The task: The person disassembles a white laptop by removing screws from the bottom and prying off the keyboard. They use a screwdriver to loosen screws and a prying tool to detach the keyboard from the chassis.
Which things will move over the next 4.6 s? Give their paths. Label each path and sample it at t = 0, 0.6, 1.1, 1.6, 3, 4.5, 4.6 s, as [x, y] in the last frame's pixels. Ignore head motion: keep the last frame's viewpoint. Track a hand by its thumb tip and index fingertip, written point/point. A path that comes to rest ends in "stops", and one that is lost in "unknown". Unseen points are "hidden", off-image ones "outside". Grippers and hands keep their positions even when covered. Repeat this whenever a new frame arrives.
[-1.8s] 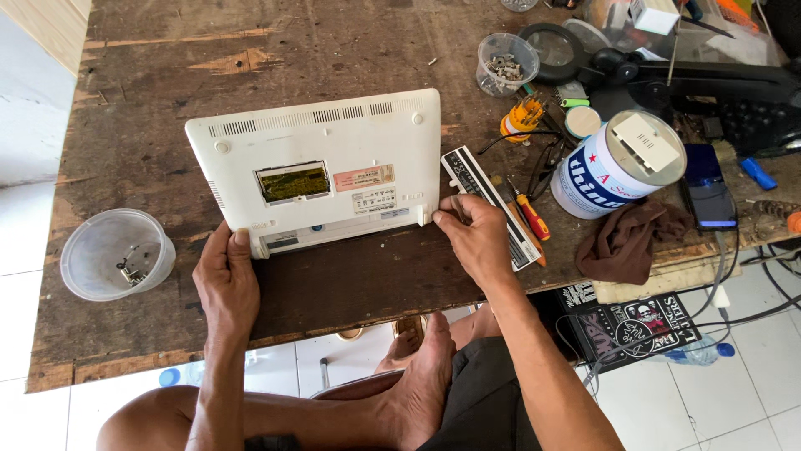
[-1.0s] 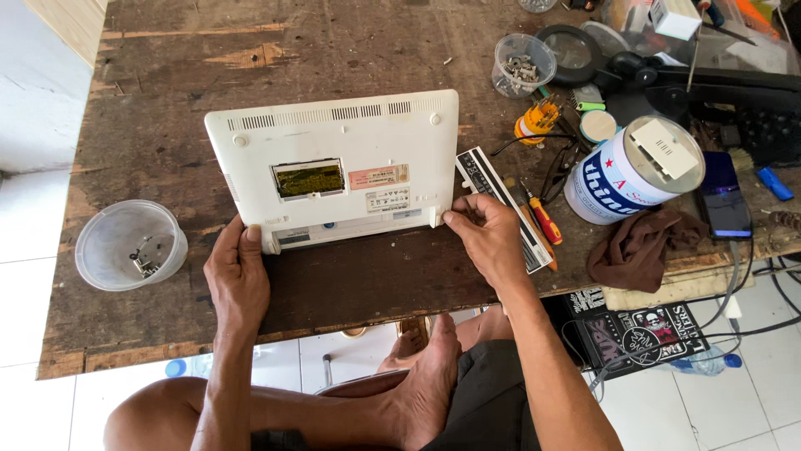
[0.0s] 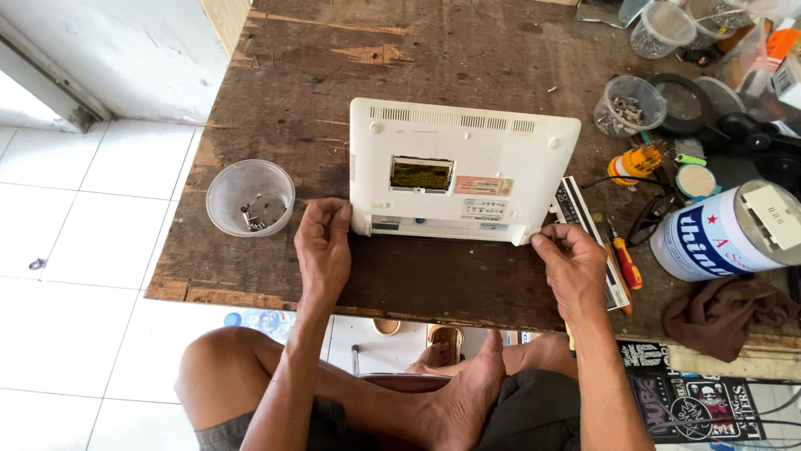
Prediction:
cream utility knife: [569, 331] [569, 333] [566, 332] [565, 333] [561, 264] [542, 254] [537, 249]
left hand: [338, 207]/[341, 204] [340, 210]/[347, 205] [339, 208]/[346, 200] [343, 206]/[348, 194] [356, 210]/[350, 188] [344, 214]/[349, 196] [343, 217]/[349, 200]
right hand: [534, 239]/[540, 235] [535, 236]/[541, 233] [535, 237]/[539, 233] [535, 235]/[539, 232] [566, 225]/[588, 188] [532, 243]/[551, 209] [529, 258]/[545, 219]

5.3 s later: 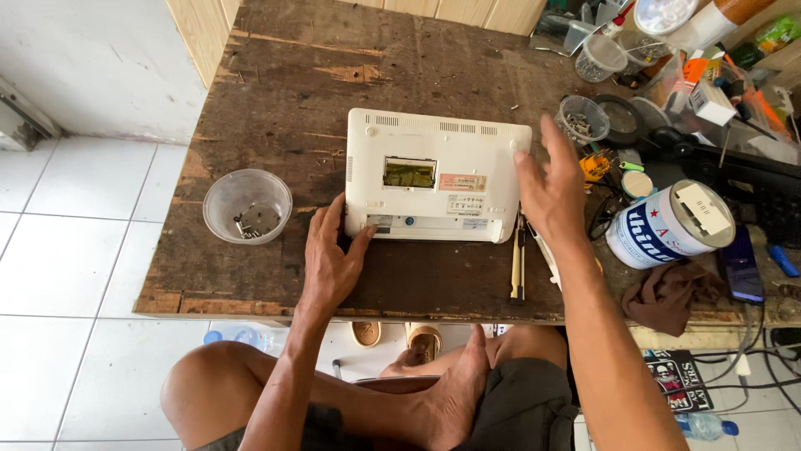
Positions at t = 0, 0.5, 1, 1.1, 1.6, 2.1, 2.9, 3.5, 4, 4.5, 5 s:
white laptop: [436, 175] [440, 190] [441, 206] [442, 207] [434, 215] [467, 206] [465, 210] [466, 203] [475, 202] [469, 195] [477, 203]
thin metal prying tool: hidden hidden hidden hidden hidden hidden hidden [589, 246] [586, 254] [592, 270] [649, 272]
left hand: [367, 226]/[340, 193] [366, 230]/[344, 202] [358, 164]/[366, 156] [368, 164]/[373, 154] [368, 178]/[368, 164] [511, 230]/[506, 181] [488, 240]/[485, 226] [563, 282]/[533, 254] [567, 278]/[539, 247] [541, 269]/[513, 257] [529, 256]/[517, 240]
right hand: [520, 152]/[546, 117] [523, 185]/[553, 134] [540, 218]/[551, 182] [542, 224]/[556, 190] [546, 240]/[563, 215] [536, 261]/[595, 216] [552, 267]/[567, 246] [587, 294]/[585, 264] [585, 292]/[589, 268] [611, 301]/[608, 294] [700, 310]/[702, 292]

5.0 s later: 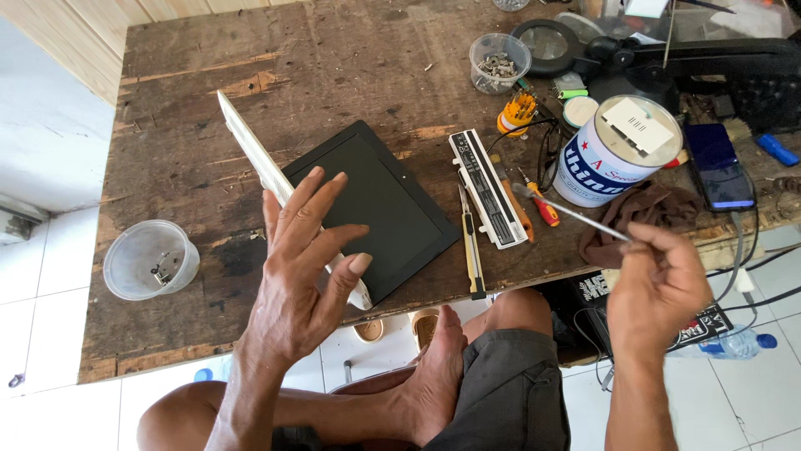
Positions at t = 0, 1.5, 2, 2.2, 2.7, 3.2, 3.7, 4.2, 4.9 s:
white laptop: [328, 207] [327, 218] [326, 214] [323, 215] [320, 217] [325, 227] stops
thin metal prying tool: [578, 217] [383, 298] [389, 318] [404, 316] [377, 327] [467, 329] [401, 361] [418, 326] [377, 305]
small white plastic hinge cover: hidden [355, 312] [355, 312] [355, 312] [351, 313] [416, 299] hidden hidden [157, 287]
left hand: [362, 259]/[371, 237] [353, 275]/[359, 267] [356, 270]/[362, 272] [359, 271]/[367, 267] [355, 274]/[365, 266] [346, 283]/[339, 248] [314, 367]/[322, 362] [146, 265]/[145, 245] [371, 298]/[367, 258]
right hand: [639, 246]/[635, 227] [371, 301]/[365, 295] [374, 299]/[366, 298] [379, 305]/[376, 293] [368, 307]/[374, 309] [428, 310]/[434, 316] [379, 368]/[379, 358] [425, 337]/[406, 316] [385, 325]/[373, 295]

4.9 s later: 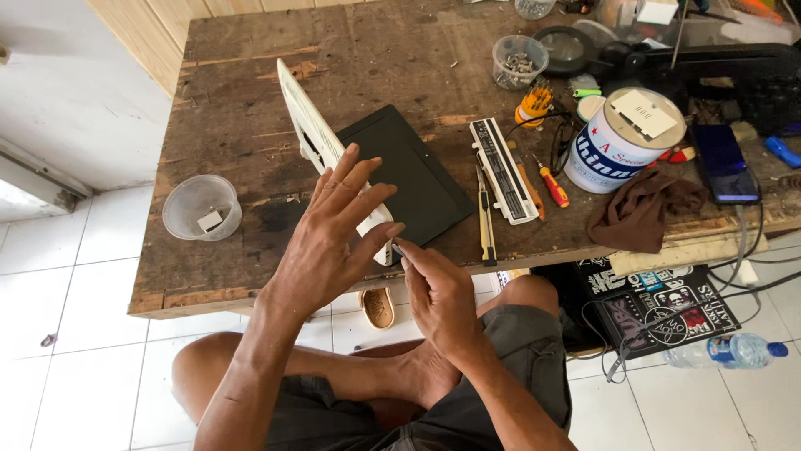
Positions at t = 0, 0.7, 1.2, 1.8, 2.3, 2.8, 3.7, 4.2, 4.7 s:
thin metal prying tool: [399, 251] [387, 242] [385, 246] [384, 259] stops
left hand: [398, 228]/[396, 196] [380, 222]/[379, 202] [377, 231]/[380, 201] [362, 247]/[375, 199] [369, 242]/[368, 201] [372, 241]/[370, 204] [369, 237]/[377, 198] stops
right hand: [406, 266]/[396, 241] [394, 253]/[385, 234] [395, 249]/[383, 244] [396, 269]/[384, 253] [395, 267]/[382, 248] [397, 260]/[379, 243] [395, 261]/[402, 284] [400, 275]/[389, 253] [390, 265]/[388, 251]

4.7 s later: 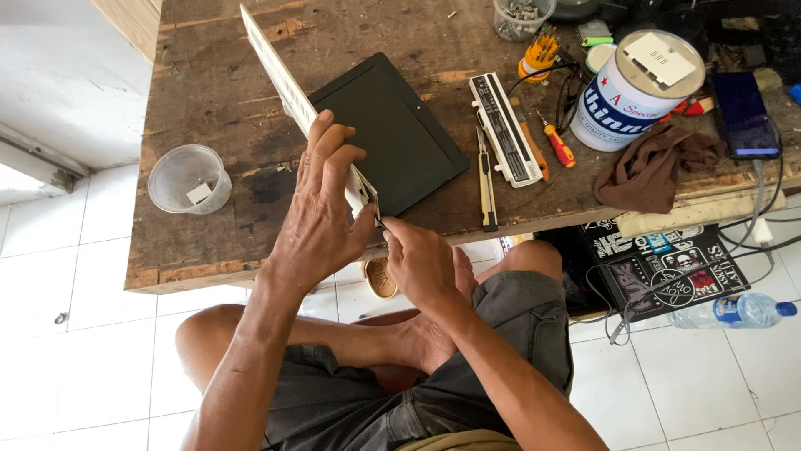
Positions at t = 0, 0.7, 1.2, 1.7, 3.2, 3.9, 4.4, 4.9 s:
white laptop: [343, 125] [344, 128] [351, 121] [350, 125] [380, 149] [390, 161] [392, 177] [395, 174]
thin metal prying tool: [379, 222] [381, 226] [382, 223] [405, 237] hidden [499, 214] [505, 193] [517, 190]
left hand: [364, 203]/[364, 158] [366, 198]/[367, 158] [365, 197]/[365, 152] [356, 113]/[339, 113] [314, 208]/[280, 199] [296, 223]/[263, 198] [339, 238]/[311, 217] [408, 228]/[393, 190]
right hand: [387, 232]/[384, 218] [388, 235]/[383, 220] [396, 232]/[383, 225] [390, 238]/[379, 249] [455, 243]/[462, 215] [473, 227]/[483, 195] [493, 203]/[483, 183] [492, 198]/[490, 183]

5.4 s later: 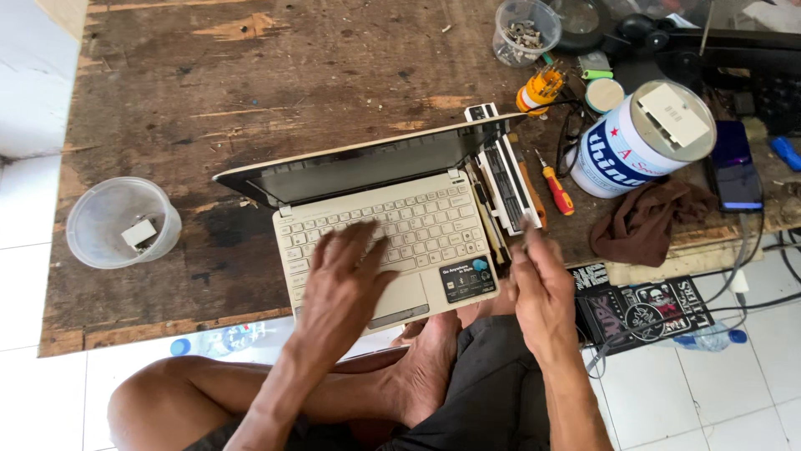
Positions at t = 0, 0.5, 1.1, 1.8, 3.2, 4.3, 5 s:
thin metal prying tool: [526, 241] [529, 275] [540, 289] [510, 267] [426, 312] [400, 312] [418, 315]
left hand: [399, 270]/[389, 239] [340, 283]/[316, 237] [327, 282]/[290, 234] [327, 281]/[292, 235] [336, 282]/[283, 234] [331, 286]/[295, 243] [383, 261]/[396, 261]
right hand: [521, 254]/[523, 218] [516, 284]/[512, 243] [499, 275]/[497, 265] [471, 262]/[469, 262] [416, 283]/[416, 277] [365, 300]/[364, 292] [381, 297]/[373, 300]

